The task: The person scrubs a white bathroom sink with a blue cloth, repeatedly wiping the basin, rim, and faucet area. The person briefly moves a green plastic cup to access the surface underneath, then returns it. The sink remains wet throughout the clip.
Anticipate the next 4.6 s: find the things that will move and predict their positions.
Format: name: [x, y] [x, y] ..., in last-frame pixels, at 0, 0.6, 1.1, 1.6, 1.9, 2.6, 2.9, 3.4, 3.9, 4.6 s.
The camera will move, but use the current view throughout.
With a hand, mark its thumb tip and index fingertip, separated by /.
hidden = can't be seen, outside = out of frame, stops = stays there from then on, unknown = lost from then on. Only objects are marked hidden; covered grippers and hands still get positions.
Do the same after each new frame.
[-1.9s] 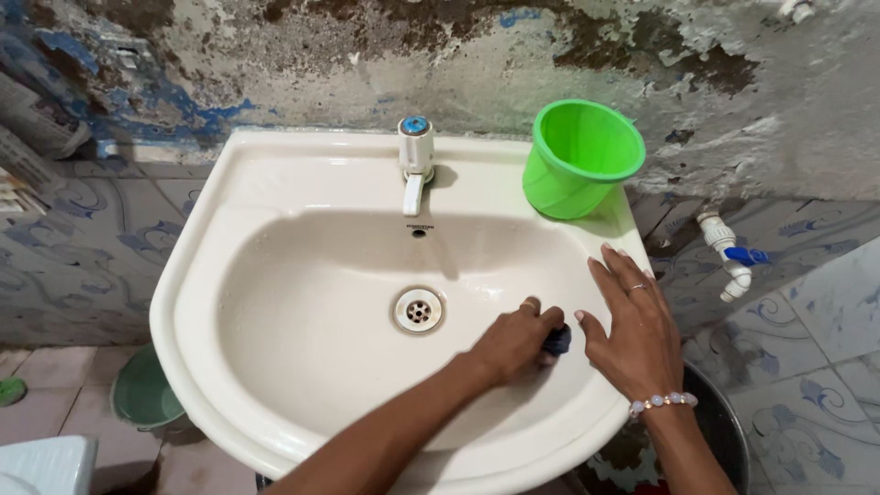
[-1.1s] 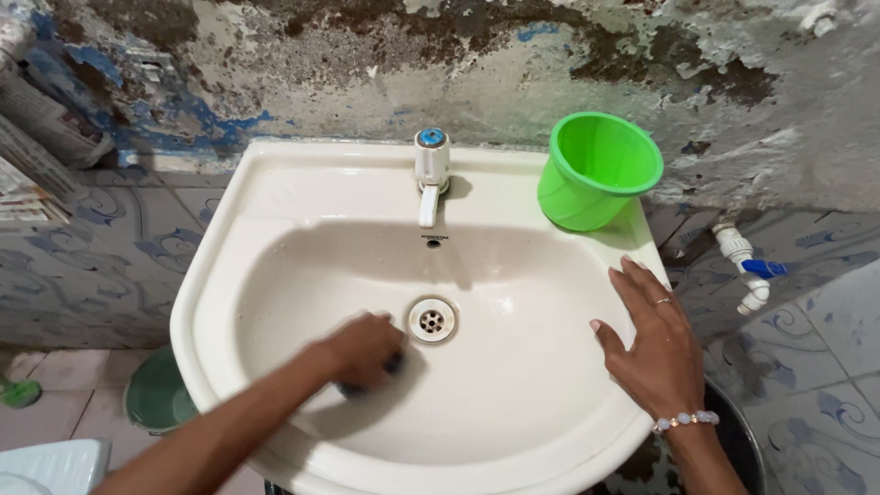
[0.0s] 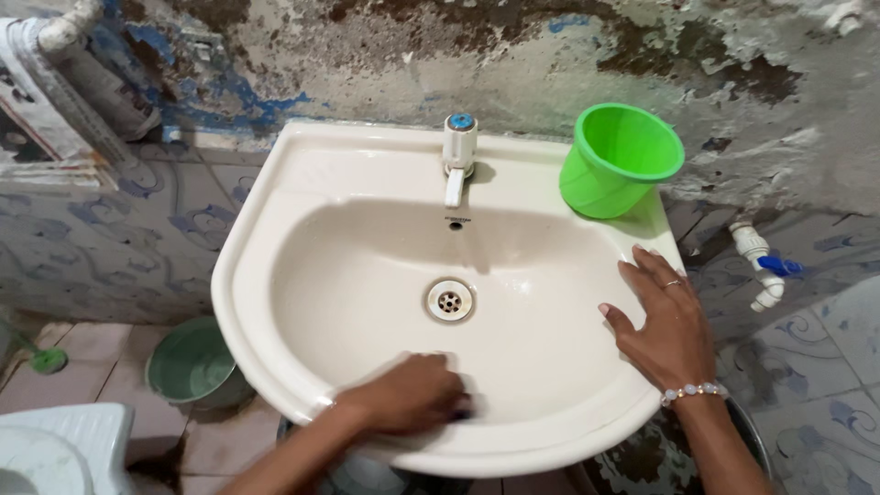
dark blue cloth: [462, 406] [363, 387] [449, 406] [377, 380] [344, 368] [371, 352] [370, 350] [368, 347] [308, 325] [402, 382]
left hand: [465, 412]/[445, 411] [343, 405]/[384, 384] [448, 439]/[466, 415] [385, 420]/[393, 404] [343, 370]/[355, 374] [378, 371]/[372, 358] [461, 404]/[456, 394] [413, 370]/[417, 360] [355, 335]/[360, 332] [403, 397]/[390, 385]
right hand: [609, 311]/[624, 267] [607, 312]/[623, 269] [606, 315]/[621, 265] [603, 313]/[624, 262] [601, 318]/[623, 267] [494, 386]/[508, 321] [495, 376]/[511, 317] [494, 373]/[513, 322] [509, 365]/[520, 319] [510, 362]/[520, 322]

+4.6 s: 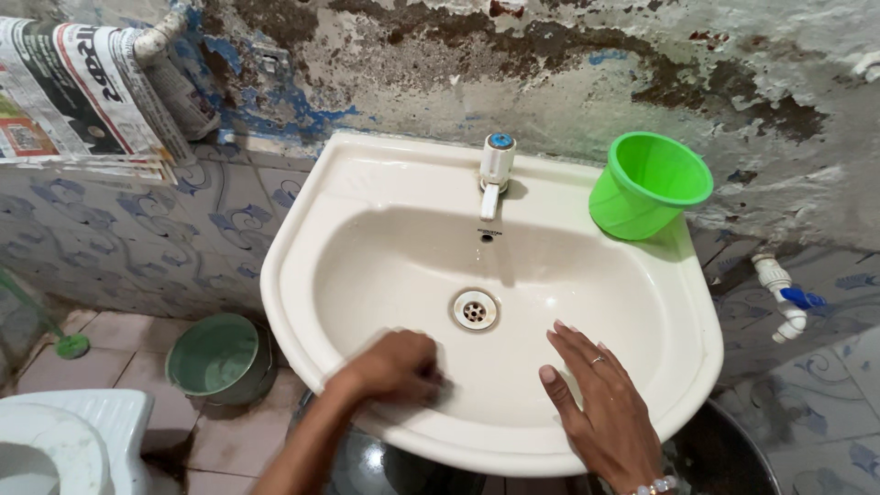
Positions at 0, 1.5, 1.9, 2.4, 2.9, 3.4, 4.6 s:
dark blue cloth: [433, 382] [592, 374] [436, 388] [474, 375] [530, 315] [522, 293] [476, 346]
left hand: [435, 396]/[421, 385] [386, 335]/[373, 336] [381, 330]/[371, 338] [389, 337]/[375, 343] [391, 334]/[375, 342] [390, 337]/[373, 343] [404, 341]/[377, 350]
right hand: [547, 365]/[552, 330] [601, 381]/[574, 362] [446, 396]/[425, 376] [477, 387]/[464, 358] [537, 331]/[529, 306] [532, 295]/[526, 289] [490, 361]/[471, 334]

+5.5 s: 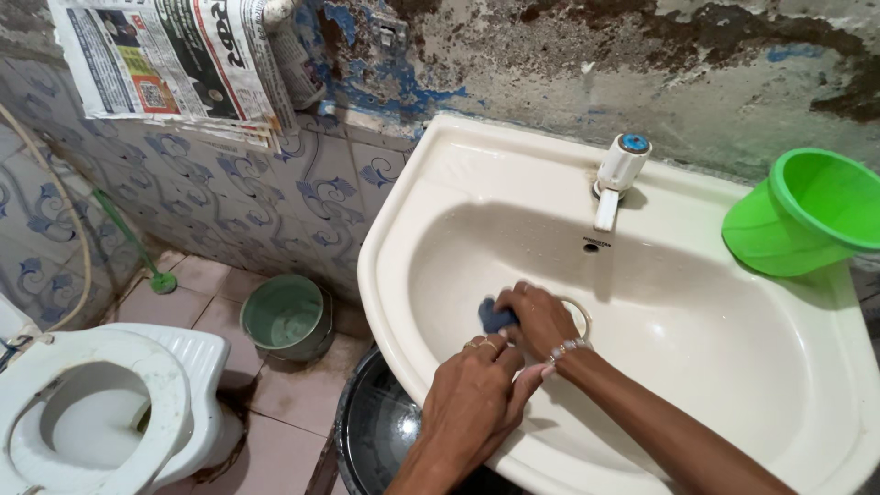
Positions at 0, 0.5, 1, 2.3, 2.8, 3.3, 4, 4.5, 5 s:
dark blue cloth: [496, 316] [490, 278] [484, 266] [563, 303] [519, 352] [593, 376] [616, 339] [553, 401] [508, 388]
left hand: [544, 369]/[514, 373] [543, 363]/[515, 372] [539, 360]/[516, 374] [530, 362]/[507, 377] [537, 366]/[514, 374] [528, 372]/[509, 379] [524, 372]/[504, 385] [527, 360]/[509, 369] [529, 364]/[509, 365]
right hand: [507, 328]/[503, 313] [500, 287]/[496, 268] [492, 280]/[490, 262] [584, 303]/[566, 288] [528, 364]/[519, 341] [608, 379]/[587, 356] [631, 352]/[616, 328] [549, 415]/[540, 382] [513, 377]/[502, 365]

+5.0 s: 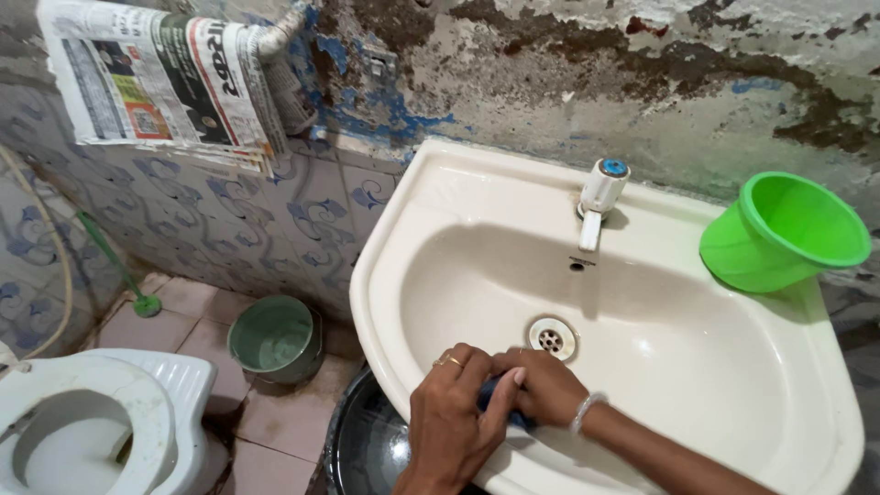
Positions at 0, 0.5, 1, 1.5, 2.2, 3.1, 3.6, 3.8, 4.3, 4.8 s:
dark blue cloth: [498, 399] [503, 398] [510, 399] [460, 329] [470, 296] [408, 301] [470, 195] [429, 205] [401, 228] [533, 206]
left hand: [516, 374]/[496, 376] [514, 366]/[495, 361] [515, 376]/[503, 363] [489, 355]/[475, 351] [480, 348]/[466, 344] [455, 334]/[444, 320] [449, 335]/[444, 331] [452, 335]/[447, 330] [441, 337]/[445, 341] [447, 339]/[446, 347]
right hand: [502, 388]/[491, 377] [485, 396]/[477, 372] [491, 388]/[493, 374] [473, 342]/[469, 323] [471, 312]/[473, 291] [420, 310]/[414, 290] [474, 207]/[480, 188] [440, 204]/[431, 192] [415, 228]/[405, 225] [538, 220]/[542, 198]

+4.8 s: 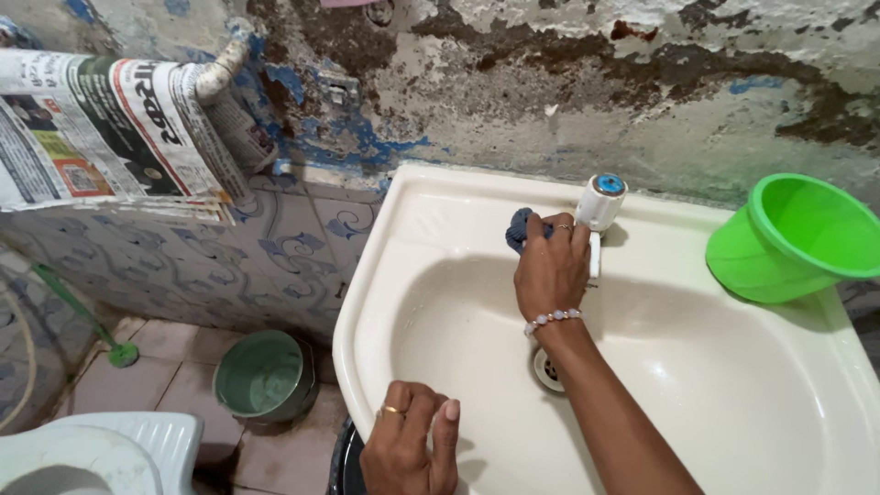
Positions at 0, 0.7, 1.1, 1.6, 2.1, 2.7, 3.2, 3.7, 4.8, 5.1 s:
dark blue cloth: [523, 230] [520, 223] [464, 229] [427, 243] [382, 243] [342, 344] [420, 351] outside [455, 410] outside
left hand: [445, 401]/[445, 406] [447, 401]/[444, 413] [457, 405]/[445, 411] [459, 406]/[445, 416] [457, 395]/[446, 408] [411, 388]/[413, 338] [410, 354]/[412, 332] outside [443, 392]/[428, 389] outside
right hand: [529, 245]/[531, 220] [537, 235]/[528, 217] [477, 238]/[466, 226] [440, 258]/[430, 244] [390, 259]/[383, 241] [398, 404]/[387, 352] [657, 464]/[653, 430] [657, 484]/[657, 452] [685, 478]/[684, 461] [702, 470]/[698, 463]

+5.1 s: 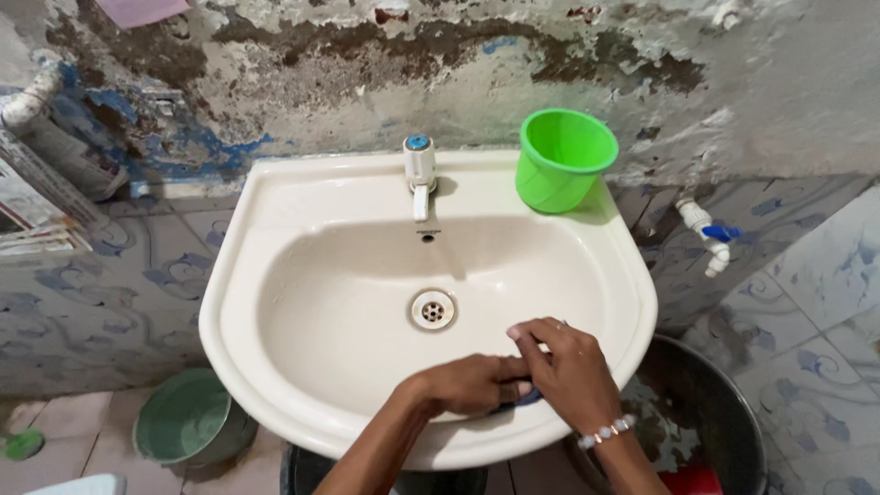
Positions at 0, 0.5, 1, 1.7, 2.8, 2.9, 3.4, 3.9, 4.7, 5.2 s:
dark blue cloth: [520, 395] [394, 364] [366, 346] hidden [445, 393] [376, 357] [494, 375] [506, 379] [603, 331] [615, 364]
left hand: [521, 394]/[535, 378] [404, 396]/[391, 386] [358, 367]/[364, 356] [362, 355]/[352, 343] [434, 391]/[455, 384] [365, 359]/[373, 355] [474, 383]/[492, 371] [503, 392]/[510, 374] [595, 346]/[601, 322] [582, 384]/[619, 370]
right hand: [512, 337]/[516, 336] [512, 335]/[520, 339] [516, 331]/[524, 338] [522, 329]/[529, 334] [522, 329]/[527, 332] [521, 330]/[527, 334] [521, 334]/[528, 335] [529, 321]/[536, 325] [623, 304]/[620, 290] [656, 294]/[653, 286]

